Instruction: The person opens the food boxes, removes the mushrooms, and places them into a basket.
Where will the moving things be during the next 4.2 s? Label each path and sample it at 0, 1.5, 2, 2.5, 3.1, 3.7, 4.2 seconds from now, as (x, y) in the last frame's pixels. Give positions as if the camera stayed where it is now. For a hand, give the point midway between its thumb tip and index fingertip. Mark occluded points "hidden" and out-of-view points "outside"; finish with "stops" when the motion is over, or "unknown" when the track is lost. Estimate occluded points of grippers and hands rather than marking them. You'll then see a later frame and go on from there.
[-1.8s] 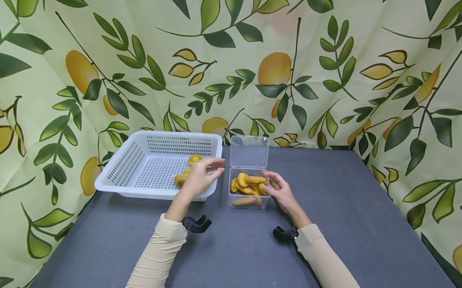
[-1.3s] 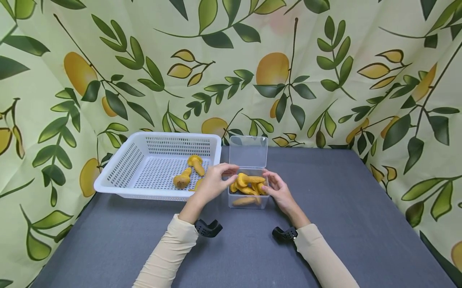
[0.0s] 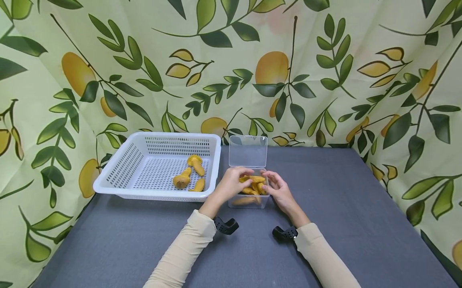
yellow mushroom: (252, 179) (254, 178) (252, 175) (247, 170) (241, 165) (223, 162) (208, 161)
left hand: (255, 178) (258, 179) (257, 176) (254, 171) (248, 166) (229, 162) (214, 161)

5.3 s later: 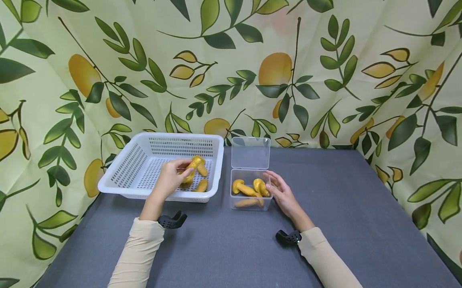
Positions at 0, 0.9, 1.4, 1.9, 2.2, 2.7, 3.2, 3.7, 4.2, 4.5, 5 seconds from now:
yellow mushroom: (191, 167) (194, 182) stops
left hand: (194, 165) (197, 167) (207, 168) (224, 173) (232, 176) (245, 181) (255, 184) (264, 188) (266, 190) stops

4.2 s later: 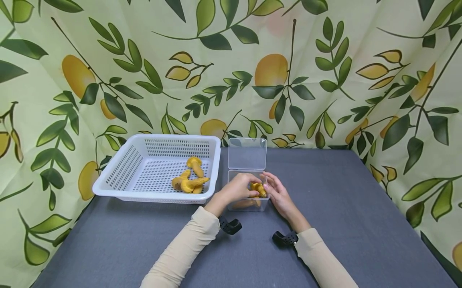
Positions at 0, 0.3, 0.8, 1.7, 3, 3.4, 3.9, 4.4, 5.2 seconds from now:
yellow mushroom: (258, 189) (259, 189) (257, 188) (256, 184) (249, 174) (244, 172) (233, 168) (216, 165) (195, 165)
left hand: (263, 190) (266, 192) (266, 192) (261, 183) (250, 172) (244, 170) (233, 165) (215, 161) (193, 160)

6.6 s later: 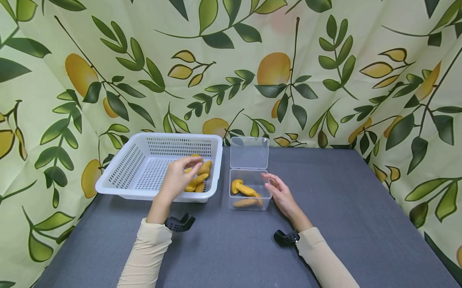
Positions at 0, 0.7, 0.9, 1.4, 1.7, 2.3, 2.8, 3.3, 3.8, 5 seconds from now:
yellow mushroom: (247, 202) (247, 202) (247, 202) (247, 202) (247, 202) (247, 202) (247, 202) (250, 199) (252, 185) (226, 172)
left hand: (203, 163) (231, 175) (239, 179) (252, 185) (258, 188) (261, 195) (261, 197) (262, 193) (260, 178) (228, 161)

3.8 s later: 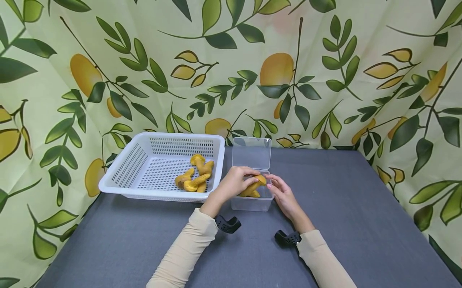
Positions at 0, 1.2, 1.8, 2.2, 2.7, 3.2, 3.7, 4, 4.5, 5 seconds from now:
yellow mushroom: (253, 186) (228, 172) (200, 168) (182, 175) (179, 182) stops
left hand: (262, 179) (229, 161) (199, 157) (182, 164) (181, 166) (191, 164) (205, 167) (216, 169) (249, 182) (260, 188)

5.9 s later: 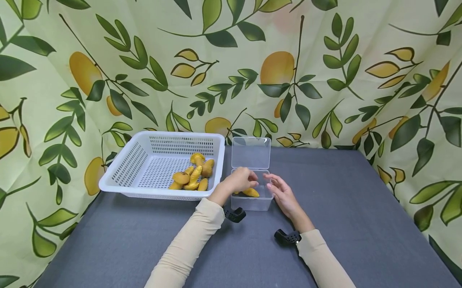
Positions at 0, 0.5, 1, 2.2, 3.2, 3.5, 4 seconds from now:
yellow mushroom: (249, 192) (251, 193) (255, 198) (254, 192) (251, 180) (249, 177) (239, 169)
left hand: (261, 184) (257, 186) (256, 191) (253, 187) (245, 174) (241, 170) (229, 164)

